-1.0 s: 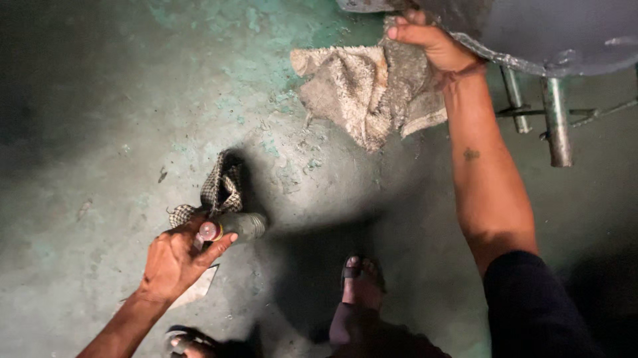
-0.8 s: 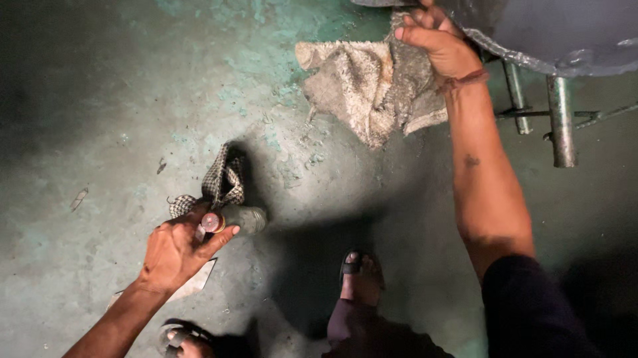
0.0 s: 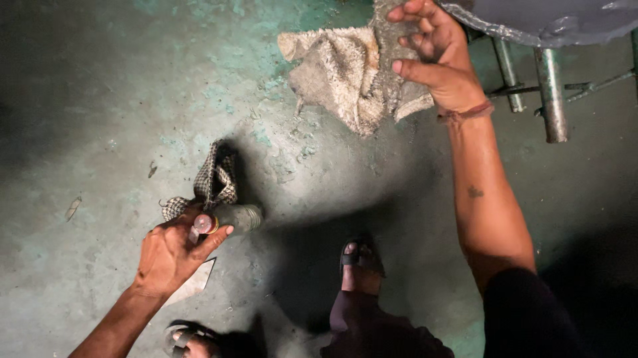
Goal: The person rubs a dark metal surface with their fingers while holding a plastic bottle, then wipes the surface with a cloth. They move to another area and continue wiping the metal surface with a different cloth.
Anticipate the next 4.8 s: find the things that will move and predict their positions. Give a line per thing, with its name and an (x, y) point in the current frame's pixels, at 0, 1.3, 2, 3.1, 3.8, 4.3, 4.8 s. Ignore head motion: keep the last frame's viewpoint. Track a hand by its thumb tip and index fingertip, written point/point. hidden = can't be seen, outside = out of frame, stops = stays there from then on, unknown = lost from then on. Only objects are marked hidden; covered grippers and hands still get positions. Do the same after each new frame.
small plastic bottle with pink cap: (227, 219) (221, 216) (224, 215) (224, 214) (225, 215) (238, 232) (248, 239)
black and white checkered cloth: (210, 179) (205, 179) (207, 177) (208, 175) (208, 173) (228, 179) (237, 180)
dirty beige towel: (351, 72) (360, 33) (368, 35) (378, 50) (361, 33) (351, 61) (339, 61)
left hand: (227, 231)/(206, 219) (219, 227)/(196, 225) (221, 225)/(201, 216) (222, 223)/(201, 221) (222, 224)/(205, 216) (237, 244)/(224, 207) (249, 246)/(237, 214)
right hand: (393, 70)/(407, 21) (389, 14)/outside (392, 36)/(430, 8) (421, 54)/(440, 29) outside/(445, 21) (379, 73)/(393, 78) (371, 95)/(396, 67)

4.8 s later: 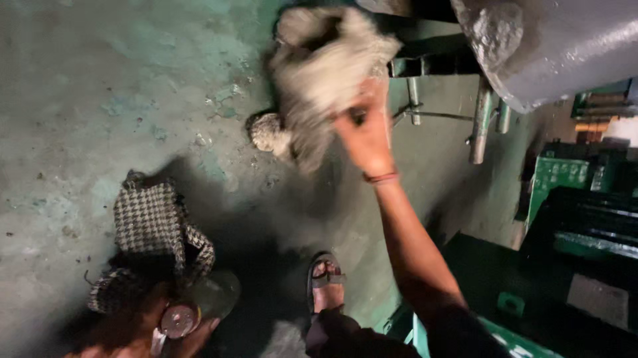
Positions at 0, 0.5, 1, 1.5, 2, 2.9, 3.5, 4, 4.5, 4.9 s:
small plastic bottle with pink cap: (197, 306) (200, 295) (206, 292) (209, 292) (211, 291) (206, 254) (152, 124) (118, 124) (120, 110) (119, 107)
black and white checkered cloth: (152, 227) (152, 222) (158, 222) (159, 223) (161, 223) (179, 181) (139, 29) (128, 14) (123, 6) (122, 6)
dirty beige towel: (321, 78) (389, 109) (378, 72) (363, 57) (344, 104) (326, 61) (326, 75) (421, 132) (458, 95) (451, 97)
left hand: (202, 315)/(167, 278) (207, 313)/(168, 269) (216, 309)/(181, 274) (219, 310)/(182, 274) (223, 305)/(190, 271) (230, 273)/(172, 239) (170, 146)/(109, 77) (149, 139)/(89, 63) (144, 130)/(82, 53) (142, 128)/(80, 51)
right hand: (342, 115)/(364, 88) (478, 131)/(498, 125) (496, 59)/(511, 22) (471, 47)/(484, 25) (424, 147)/(435, 138) (384, 29)/(376, 32) (334, 63)/(370, 44) (440, 135)/(434, 122) (427, 91)/(419, 76) (420, 59)/(400, 40)

